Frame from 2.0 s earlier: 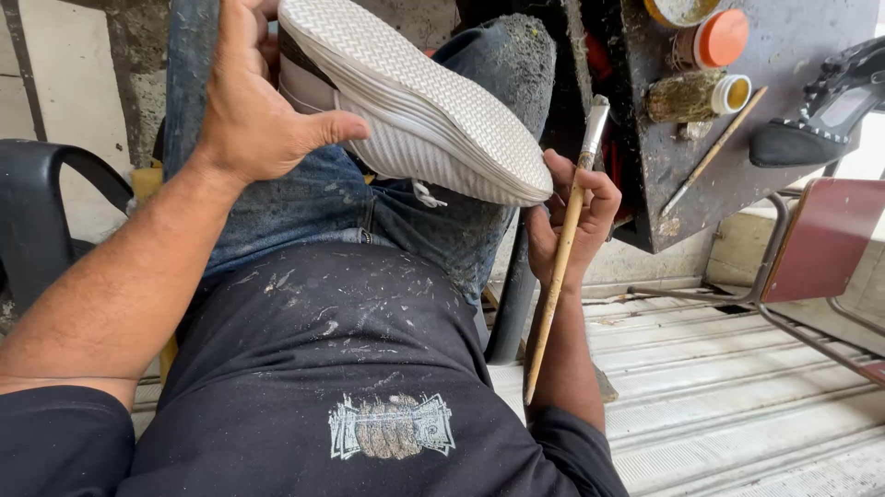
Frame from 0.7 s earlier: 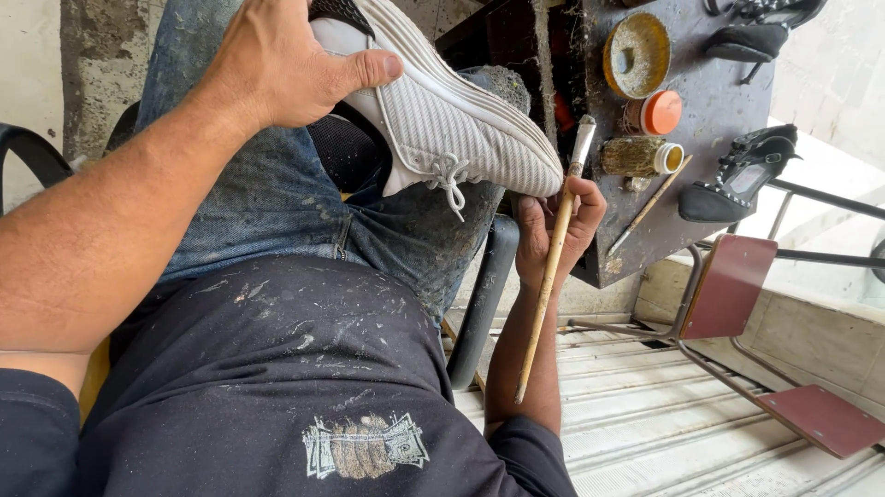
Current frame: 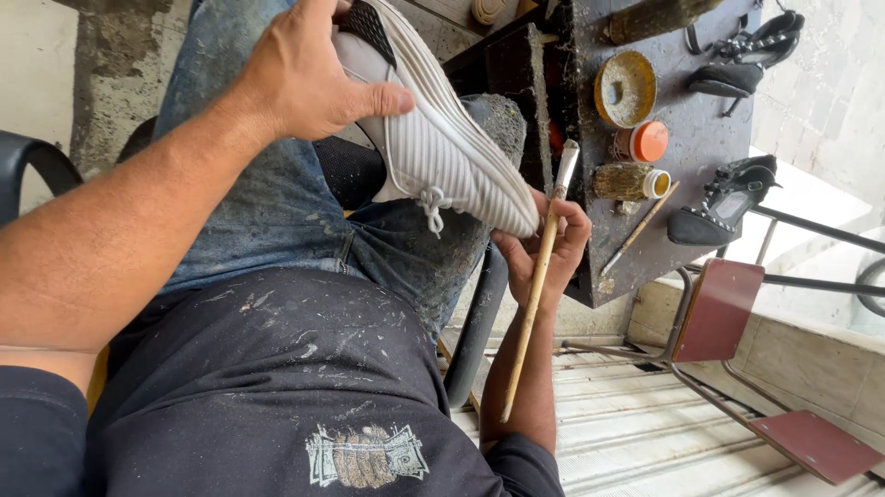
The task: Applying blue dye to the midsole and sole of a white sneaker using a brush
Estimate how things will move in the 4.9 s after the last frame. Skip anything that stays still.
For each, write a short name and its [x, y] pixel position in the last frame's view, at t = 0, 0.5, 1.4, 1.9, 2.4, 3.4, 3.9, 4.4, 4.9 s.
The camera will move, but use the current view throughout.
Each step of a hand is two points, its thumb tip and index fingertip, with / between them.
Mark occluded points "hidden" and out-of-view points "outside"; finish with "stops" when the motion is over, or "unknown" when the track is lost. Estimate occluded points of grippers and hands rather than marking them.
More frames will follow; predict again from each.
white Fila knit sneaker: [431, 138] [443, 129] [384, 196] [400, 205] [400, 198] hidden hidden hidden hidden
long wooden-handled brush: [539, 273] [514, 259] [508, 283] [524, 282] [523, 264] [472, 223] [447, 203] [452, 171] [532, 180]
left hand: [410, 102]/outside [423, 170]/outside [317, 233]/[318, 156] [355, 216]/[327, 151] [334, 246]/[339, 173] unknown
right hand: [498, 236]/[555, 207] [487, 225]/[535, 207] [473, 263]/[518, 254] [494, 253]/[540, 255] [504, 214]/[544, 211] unknown

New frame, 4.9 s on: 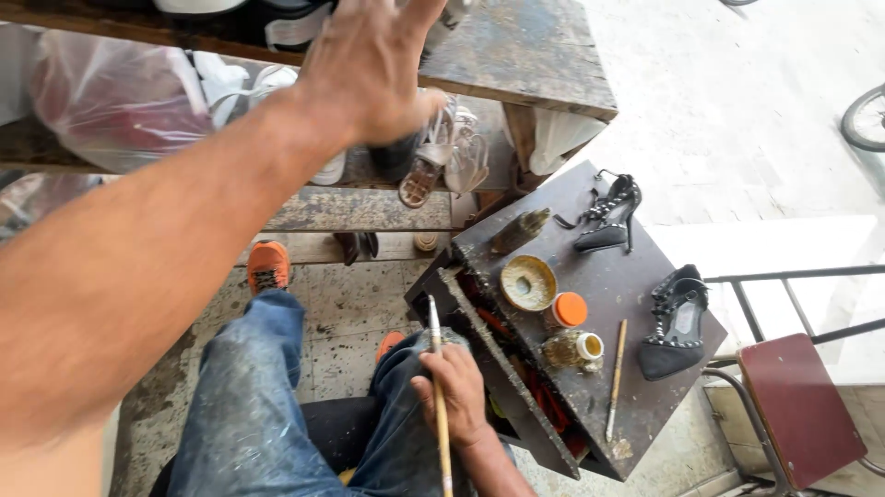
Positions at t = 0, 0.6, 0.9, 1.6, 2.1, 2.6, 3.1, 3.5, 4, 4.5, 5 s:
white Fila knit sneaker: [449, 14] [462, 112] [423, 316] [303, 438] [374, 422] [385, 438] [376, 452] [363, 444] [364, 446] [325, 403] [405, 391]
long wooden-handled brush: [441, 414] [446, 434] [494, 436] outside [479, 462] [492, 479] outside outside outside outside outside
left hand: [433, 102]/outside [464, 131]/[420, 98] [378, 440]/[330, 409] [299, 446]/[312, 336] [388, 450]/[376, 378] [391, 493]/[386, 387] [317, 435]/[300, 406] [335, 443]/[296, 369] [341, 434]/[309, 368] [334, 444]/[299, 352] [419, 463]/[423, 465]
right hand: [415, 381]/[419, 360] [427, 386]/[433, 364] [460, 406]/[451, 351] outside/[373, 442] [430, 422]/[465, 399] [451, 432]/[485, 411] [474, 490]/[511, 470] outside/[512, 477] outside/[502, 488] [486, 443]/[523, 439] [466, 447]/[497, 431]

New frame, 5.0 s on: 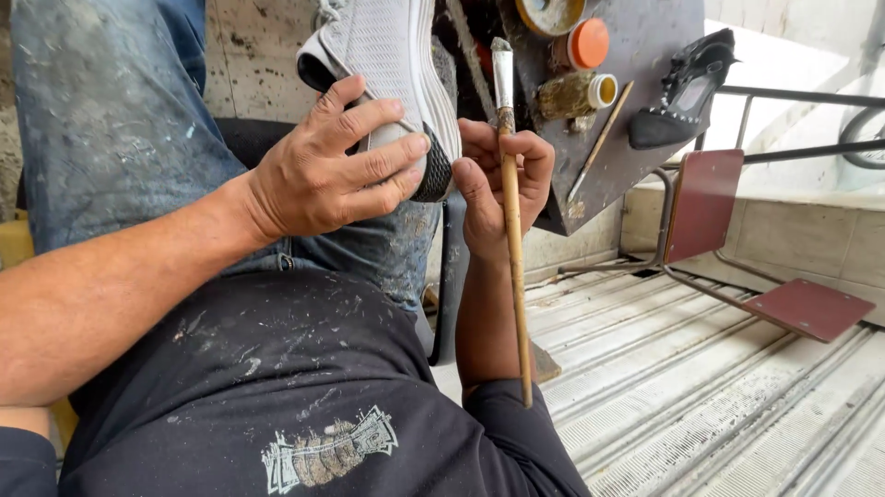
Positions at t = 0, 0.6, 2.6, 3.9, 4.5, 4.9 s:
long wooden-handled brush: [513, 228] [480, 245] [389, 127] [434, 96] [632, 162] [636, 53]
left hand: [410, 175]/[414, 177] [391, 198]/[373, 145] outside unknown
right hand: [464, 165]/[505, 148] [439, 185]/[479, 171] [339, 95]/[342, 63] [400, 62]/[419, 43] [580, 114]/[556, 105] [497, 57]/[515, 52]

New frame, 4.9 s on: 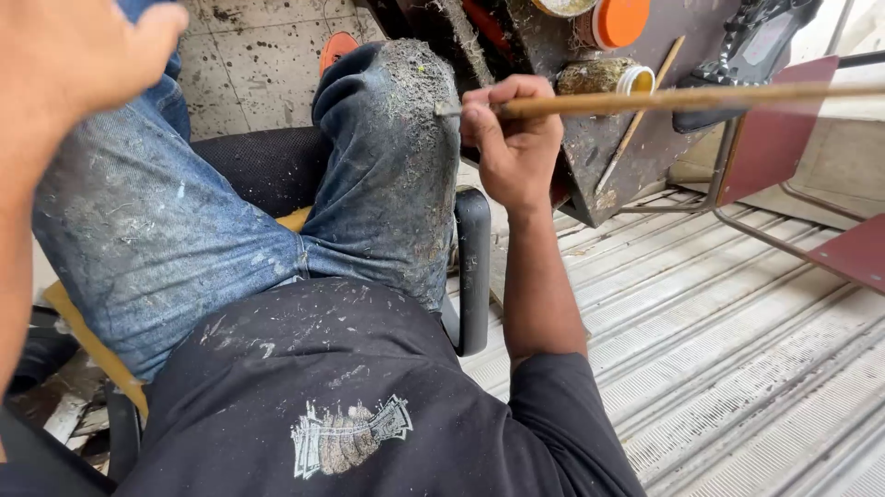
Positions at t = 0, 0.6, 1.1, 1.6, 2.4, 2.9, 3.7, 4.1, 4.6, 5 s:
long wooden-handled brush: [650, 101] [662, 163] [653, 182] [694, 90] [744, 21] [703, 220] [735, 158] [707, 155] [789, 138] [775, 107]
glue-crusted glass jar: [604, 80] [604, 80] [604, 80] [604, 80] [609, 84] [599, 200] [556, 206] [541, 184] [541, 173] [547, 164]
crusty metal jar lid: hidden hidden hidden hidden hidden [628, 176] [578, 174] [573, 182] hidden hidden
left hand: [172, 28]/[89, 3] [142, 83]/[96, 41] unknown
right hand: [471, 109]/[491, 105] [445, 164]/[463, 163] [448, 159]/[464, 166] [615, 116]/[639, 103] [630, 91]/[657, 75] [623, 199]/[627, 170] [572, 187]/[581, 165] [570, 206]/[579, 177] [567, 156]/[578, 166] [570, 146]/[598, 146]

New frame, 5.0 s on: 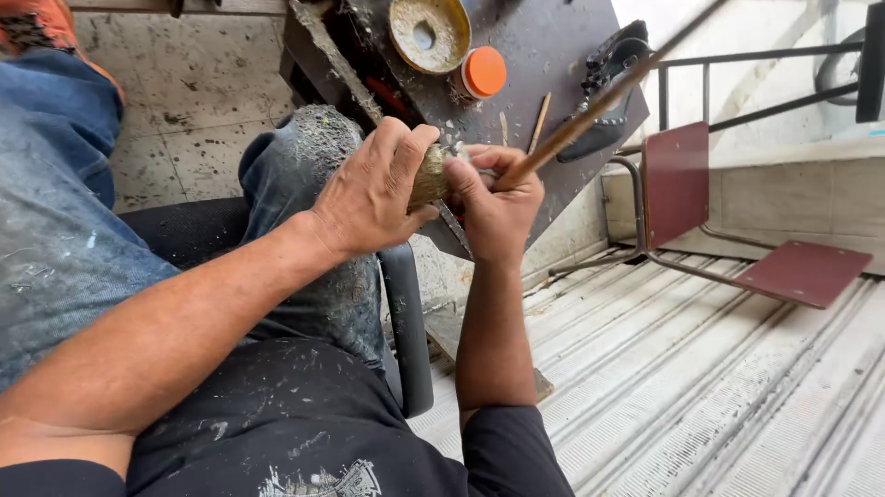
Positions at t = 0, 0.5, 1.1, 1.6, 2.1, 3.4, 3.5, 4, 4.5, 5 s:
long wooden-handled brush: [595, 108] [599, 42] [510, 42] [420, 101] [465, 93] [552, 224] [557, 239] [581, 313] [563, 305] [564, 269]
glue-crusted glass jar: [433, 175] [541, 76] stops
small plastic jar with red label: [462, 83] [462, 83] [470, 70] [433, 162] [445, 164] [449, 111] stops
orange screw lid: [484, 72] [484, 72] [489, 65] [440, 156] [462, 163] [485, 157] stops
white sneaker with blue toe and black heel: hidden hidden hidden hidden hidden hidden hidden outside [223, 218] [274, 218]
left hand: [451, 208]/[438, 129] [394, 136]/[391, 95] [407, 35]/outside [430, 195]/[426, 163] [448, 205]/[449, 166] unknown
right hand: [450, 159]/[476, 160] [556, 53]/[567, 70] [475, 79]/[493, 78] [437, 158]/[441, 157] [452, 183]/[463, 148] [560, 218]/[546, 198] [561, 232]/[522, 209] [482, 269]/[501, 258] [467, 243]/[484, 244] [461, 237]/[473, 233]

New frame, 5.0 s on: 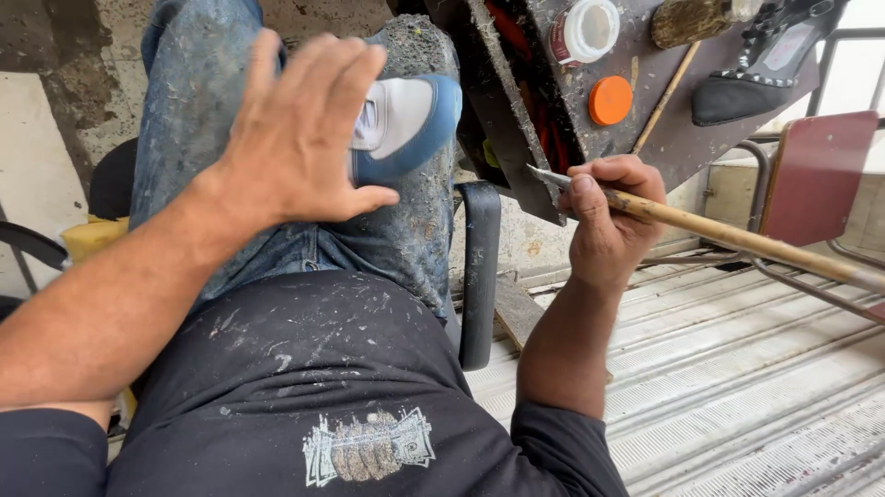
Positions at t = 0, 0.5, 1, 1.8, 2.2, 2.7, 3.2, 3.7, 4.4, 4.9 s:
long wooden-handled brush: [712, 231] [816, 153] [798, 36] [761, 52] [688, 143] [612, 130] [609, 131] [601, 154] [605, 181] [608, 142]
white sneaker with blue toe and black heel: [387, 124] [356, 122] [360, 119] [351, 106] [361, 114] stops
left hand: [392, 204]/[378, 49] [376, 177]/[407, 78] [389, 194]/[406, 69] [387, 183]/[394, 61] [384, 178]/[396, 74] stops
right hand: [584, 177]/[600, 174] [652, 77]/[662, 63] [620, 30]/[622, 23] [671, 18]/[672, 29] [663, 126]/[633, 110] [459, 121]/[480, 112] [455, 118]/[476, 114] [445, 134]/[468, 132] [448, 145]/[464, 151] [456, 124]/[476, 125]

